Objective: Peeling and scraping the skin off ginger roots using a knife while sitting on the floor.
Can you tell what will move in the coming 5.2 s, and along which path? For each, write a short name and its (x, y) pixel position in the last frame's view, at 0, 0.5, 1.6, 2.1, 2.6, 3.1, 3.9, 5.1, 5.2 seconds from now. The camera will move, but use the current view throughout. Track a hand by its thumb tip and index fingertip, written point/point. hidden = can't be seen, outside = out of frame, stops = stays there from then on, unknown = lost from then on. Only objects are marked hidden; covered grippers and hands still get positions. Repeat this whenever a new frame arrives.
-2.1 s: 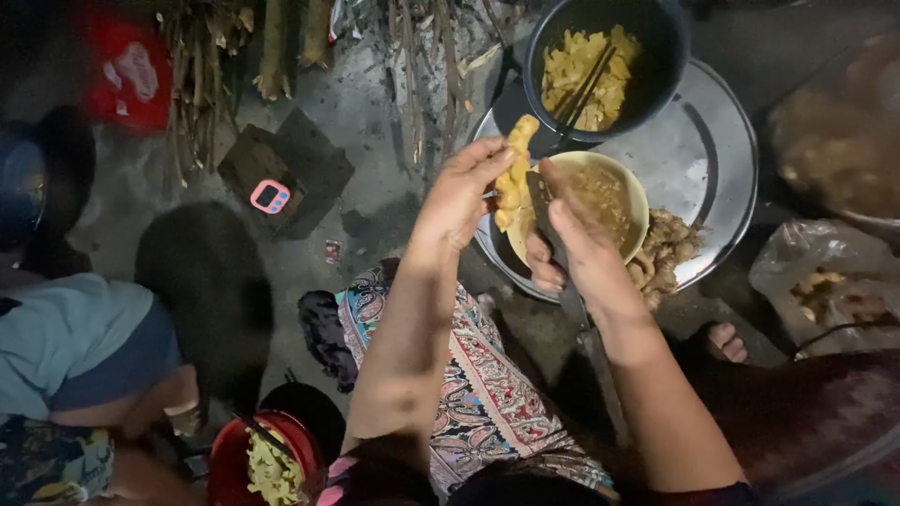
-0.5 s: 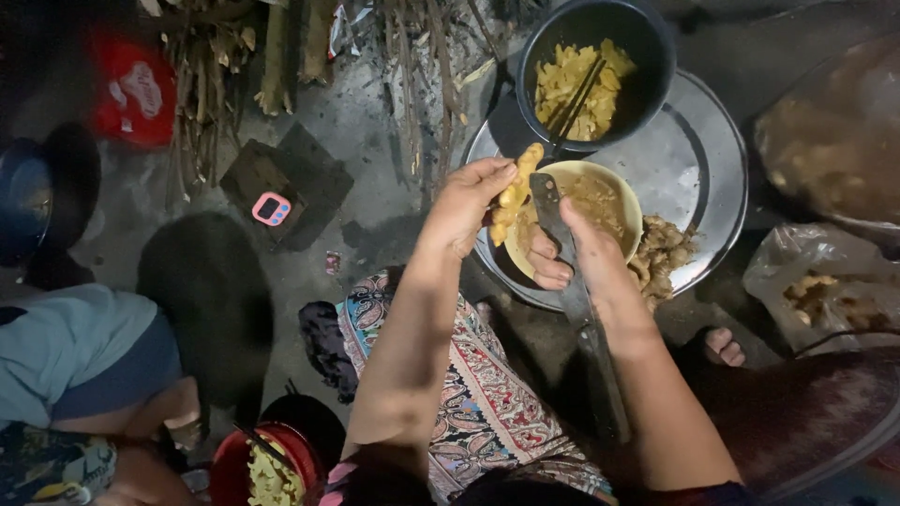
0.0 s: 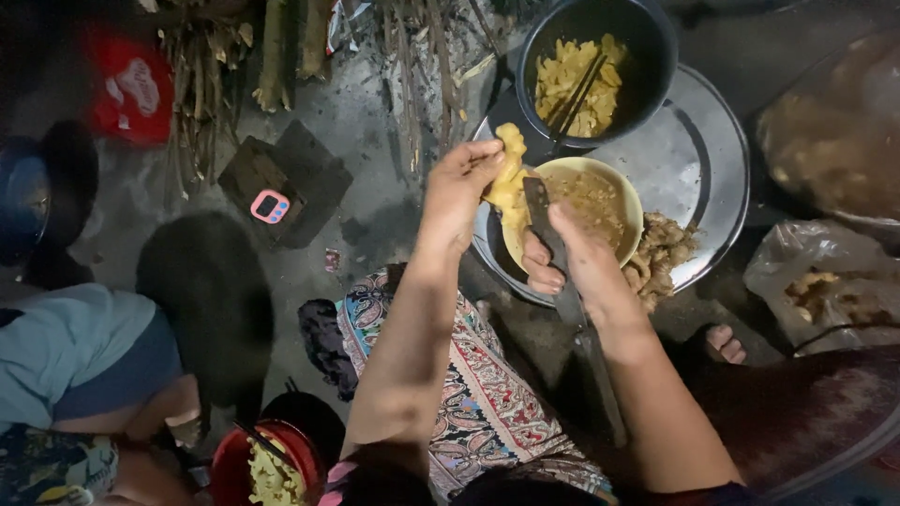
peeled yellow ginger root: (510, 180) (511, 177) (527, 174) (522, 179) (522, 172) (522, 174) (523, 170) (514, 159) (514, 158)
left hand: (502, 153)/(495, 146) (505, 161)/(497, 152) (517, 184)/(517, 156) (506, 181)/(510, 158) (507, 185)/(512, 159) (509, 185)/(515, 162) (511, 191)/(518, 159) (508, 171)/(498, 146) (509, 170)/(499, 145)
right hand: (560, 184)/(549, 246) (564, 183)/(551, 243) (581, 186)/(561, 238) (571, 191)/(557, 227) (538, 218)/(543, 183) (532, 222)/(545, 186) (539, 212)/(541, 185) (546, 208)/(521, 197) (552, 204)/(524, 214)

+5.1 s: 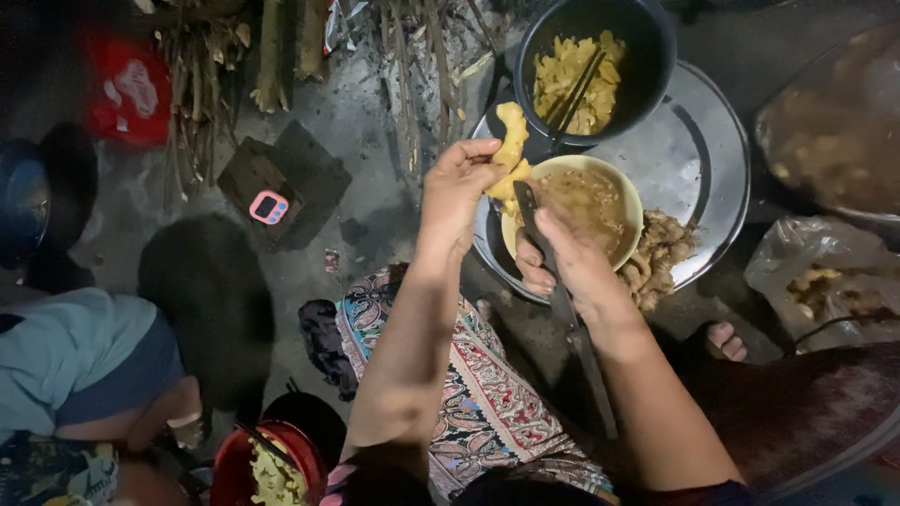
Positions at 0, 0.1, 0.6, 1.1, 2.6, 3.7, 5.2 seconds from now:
peeled yellow ginger root: (510, 159) (511, 158) (509, 159) (513, 167) (517, 174) (522, 179) (518, 170)
left hand: (505, 171)/(495, 147) (506, 170)/(495, 146) (503, 170)/(492, 149) (503, 179)/(499, 151) (507, 196)/(513, 164) (524, 199)/(512, 165) (501, 158)/(505, 150)
right hand: (542, 208)/(518, 197) (548, 204)/(520, 214) (559, 191)/(528, 228) (577, 183)/(560, 240) (526, 223)/(529, 212) (559, 194)/(540, 175) (519, 223)/(538, 172)

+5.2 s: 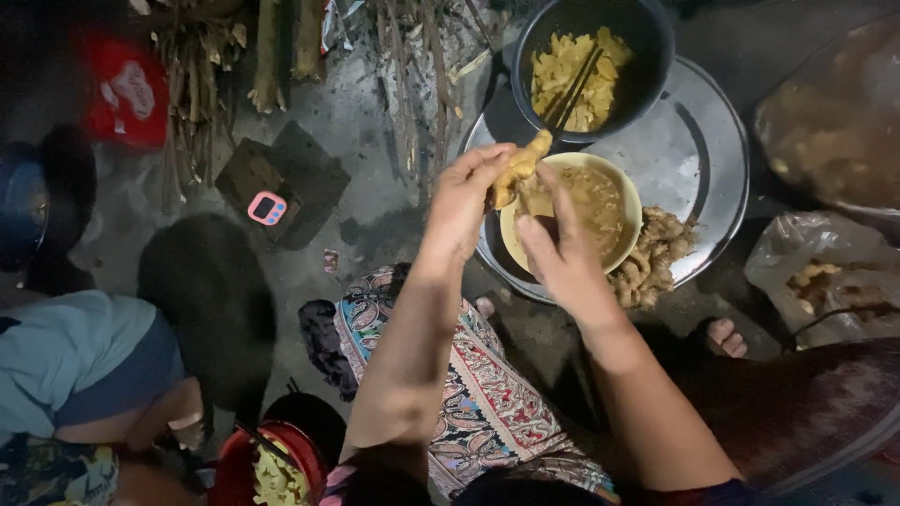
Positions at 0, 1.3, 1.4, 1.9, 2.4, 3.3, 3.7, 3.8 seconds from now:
peeled yellow ginger root: (519, 166) (517, 169) (517, 169) (522, 173) (517, 175) (522, 188) (528, 177) (526, 179)
long dark knife: (565, 302) (561, 297) (559, 296) (560, 294) (570, 294) (582, 294) stops
left hand: (501, 154)/(505, 146) (506, 151)/(506, 154) (506, 151)/(506, 154) (513, 155)/(512, 162) (507, 157)/(502, 159) (519, 176)/(521, 163) (517, 195)/(521, 162) (513, 198)/(512, 159)
right hand: (521, 220)/(540, 168) (521, 221)/(540, 166) (518, 222)/(538, 167) (517, 208)/(539, 160) (530, 204)/(538, 169) (593, 176)/(559, 235) (600, 169)/(575, 228) (599, 169)/(576, 227)

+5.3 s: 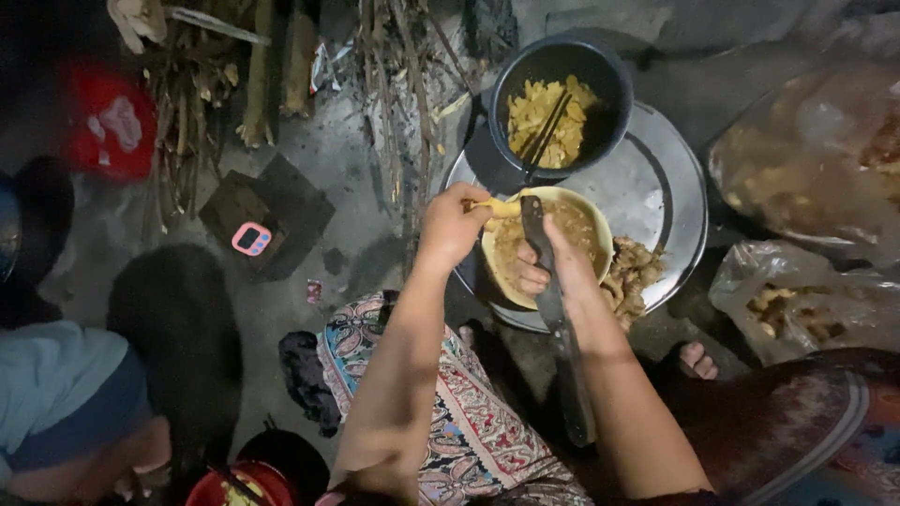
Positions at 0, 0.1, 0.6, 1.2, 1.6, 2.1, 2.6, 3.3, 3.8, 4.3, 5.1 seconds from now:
peeled yellow ginger root: (501, 208) (504, 207) (502, 204) (505, 177) (496, 144) (508, 163) (520, 185) (524, 194) (529, 196) stops
long dark knife: (557, 320) (562, 318) (583, 301) (574, 279) (567, 261) (558, 238) (584, 289) (584, 279) (590, 284) (590, 309) (589, 311)
left hand: (488, 212)/(485, 200) (488, 212)/(485, 201) (479, 200)/(486, 190) (491, 193)/(491, 167) (473, 150)/(494, 140) (486, 164)/(498, 153) (507, 199)/(509, 185) (515, 208)/(514, 190) (518, 216)/(518, 193) (528, 216)/(522, 190) (528, 231)/(527, 191)
right hand: (554, 202)/(537, 251) (563, 202)/(546, 247) (593, 183)/(552, 199) (629, 31)/(641, 32) outside (558, 170)/(572, 142) (583, 185)/(560, 221) (592, 183)/(569, 212) (598, 186)/(573, 207) (598, 182)/(577, 241) (579, 204)/(566, 199)

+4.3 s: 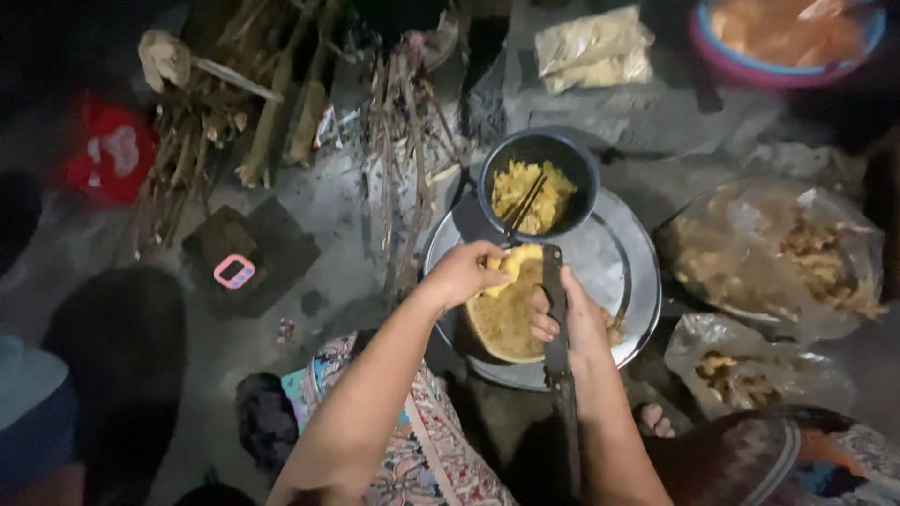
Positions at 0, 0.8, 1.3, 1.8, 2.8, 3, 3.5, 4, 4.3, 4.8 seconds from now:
peeled yellow ginger root: (509, 266) (507, 270) (511, 280) (518, 315) hidden hidden hidden hidden hidden hidden
long dark knife: (560, 371) (557, 374) (567, 372) (674, 402) (803, 477) (819, 486) outside outside (816, 501) (787, 494)
left hand: (504, 281)/(500, 258) (504, 295)/(504, 259) (509, 291)/(504, 278) (509, 315)/(500, 311) (591, 360)/(597, 346) (597, 353)/(597, 345) (605, 343)/(602, 335) (605, 331)/(606, 321) (590, 333)/(590, 329) (587, 414)/(589, 406)
right hand: (571, 258)/(550, 307) (553, 275)/(541, 270) (572, 269)/(553, 295) (689, 330)/(661, 287) (847, 450)/(754, 385) (867, 457)/(768, 393) (858, 475)/(761, 416) (862, 472)/(773, 414) (855, 475)/(766, 404) (825, 462)/(743, 398)

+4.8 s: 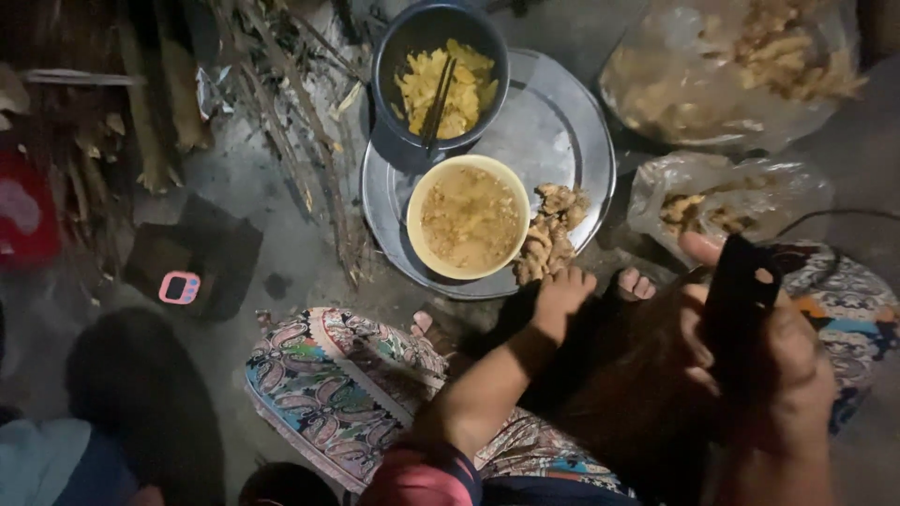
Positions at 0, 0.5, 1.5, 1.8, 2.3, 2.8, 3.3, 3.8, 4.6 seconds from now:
long dark knife: (738, 337) (727, 344) (708, 318) (666, 329) (566, 294) (473, 275) (482, 301) (481, 293) (469, 280)
knobbly unpeeled ginger root: hidden hidden (566, 195) (571, 158) (502, 154) (402, 145) (408, 149) (426, 161) (412, 160)
left hand: (582, 287)/(582, 278) (601, 239)/(592, 208) (602, 184)/(594, 176) (571, 147)/(569, 142) (461, 158)/(478, 130) (388, 185)/(388, 165) (413, 205)/(360, 149) (429, 213)/(411, 179) (417, 206)/(398, 180)
right hand: (768, 297)/(691, 242) (745, 310)/(681, 256) (716, 283)/(675, 261) (687, 317)/(632, 248) (564, 257)/(564, 174) (451, 221)/(437, 184) (438, 217)/(431, 197) (434, 231)/(459, 190) (423, 228)/(447, 187)

